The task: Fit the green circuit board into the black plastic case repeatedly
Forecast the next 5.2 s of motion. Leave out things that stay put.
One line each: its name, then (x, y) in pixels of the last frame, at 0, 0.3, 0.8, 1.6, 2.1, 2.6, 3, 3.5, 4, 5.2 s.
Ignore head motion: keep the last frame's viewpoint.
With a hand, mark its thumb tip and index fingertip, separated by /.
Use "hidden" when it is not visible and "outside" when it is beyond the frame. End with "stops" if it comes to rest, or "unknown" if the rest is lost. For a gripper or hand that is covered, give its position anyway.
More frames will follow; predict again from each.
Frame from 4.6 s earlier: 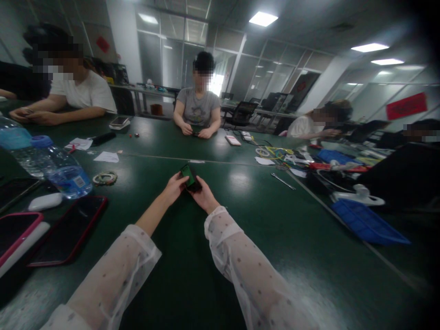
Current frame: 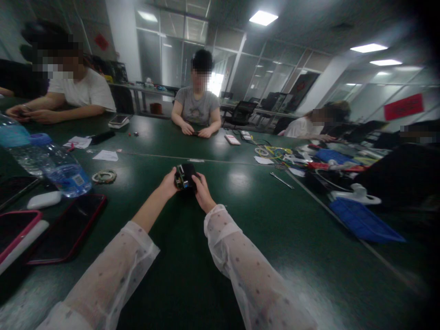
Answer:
green circuit board: (181, 178) (181, 180) (194, 174) (191, 181) (189, 180) (188, 175) hidden hidden hidden hidden
black plastic case: (190, 177) (189, 178) (191, 182) (196, 188) (194, 187) (194, 180) (186, 178) (179, 180) (177, 179) (187, 179)
left hand: (176, 168)/(183, 171) (180, 168)/(182, 172) (192, 172)/(187, 165) (188, 173)/(185, 163) (185, 170)/(184, 165) (180, 169)/(184, 172) (180, 165)/(191, 170) (171, 167)/(187, 173) (171, 168)/(187, 173) (181, 169)/(186, 173)

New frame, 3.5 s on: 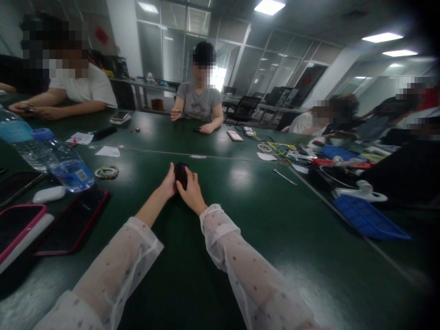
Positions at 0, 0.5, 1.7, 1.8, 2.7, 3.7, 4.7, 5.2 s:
black plastic case: (181, 175) (179, 175) (188, 174) (190, 174) (193, 167) (174, 169) (178, 169) (183, 166)
left hand: (173, 163)/(189, 169) (173, 164)/(189, 169) (183, 164)/(187, 169) (186, 165)/(186, 165) (198, 174)/(197, 160) (170, 168)/(173, 167) (177, 168)/(174, 162) (185, 168)/(181, 159)
right hand: (178, 183)/(185, 167) (175, 185)/(184, 167) (192, 171)/(190, 172) (191, 171)/(191, 172) (201, 170)/(193, 170) (198, 170)/(192, 170) stops

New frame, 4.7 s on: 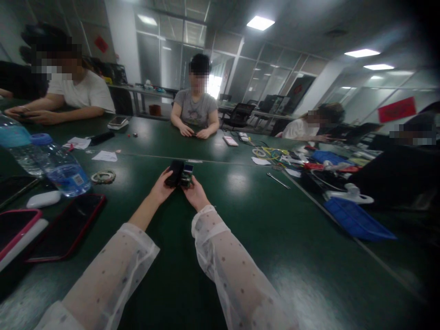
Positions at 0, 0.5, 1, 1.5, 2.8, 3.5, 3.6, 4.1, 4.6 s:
black plastic case: (175, 173) (180, 171) (184, 171) (187, 173) (189, 176) (175, 168) (170, 167) (167, 172) (168, 172)
left hand: (174, 173)/(171, 167) (182, 172)/(177, 164) (187, 174)/(183, 163) (193, 180)/(189, 167) (193, 185)/(188, 168) (180, 175)/(170, 160) (176, 174)/(167, 160) (171, 178)/(163, 167) (172, 179)/(165, 167)

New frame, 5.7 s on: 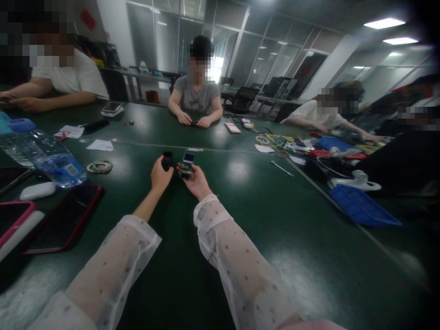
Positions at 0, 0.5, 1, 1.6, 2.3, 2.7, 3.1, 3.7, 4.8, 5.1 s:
black plastic case: (167, 160) (166, 161) (172, 156) (185, 160) (189, 164) (189, 163) (188, 163) (189, 163) (164, 153) (169, 158)
left hand: (171, 167)/(164, 156) (170, 167)/(163, 155) (175, 164)/(168, 150) (189, 169)/(183, 153) (193, 173)/(184, 156) (192, 174)/(184, 157) (191, 173)/(183, 157) (192, 172)/(184, 157) (166, 160)/(157, 147) (168, 163)/(165, 151)

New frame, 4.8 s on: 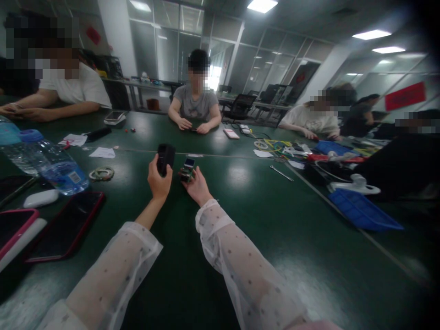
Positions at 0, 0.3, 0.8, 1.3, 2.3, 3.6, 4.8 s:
green circuit board: (188, 170) (188, 170) (189, 171) (190, 171) (181, 173) (158, 185) (168, 175)
black plastic case: (165, 159) (169, 164) (167, 166) (172, 170) (164, 172) (175, 172) (178, 170)
left hand: (167, 166)/(159, 154) (169, 169)/(166, 158) (168, 172)/(164, 162) (170, 173)/(170, 166) (169, 167)/(182, 166) (152, 174)/(165, 173) (159, 168)/(171, 170)
right hand: (197, 167)/(190, 167) (196, 167)/(190, 167) (188, 171)/(189, 168) (186, 172)/(189, 169) (178, 176)/(178, 168) (174, 176)/(176, 175) (182, 176)/(185, 163)

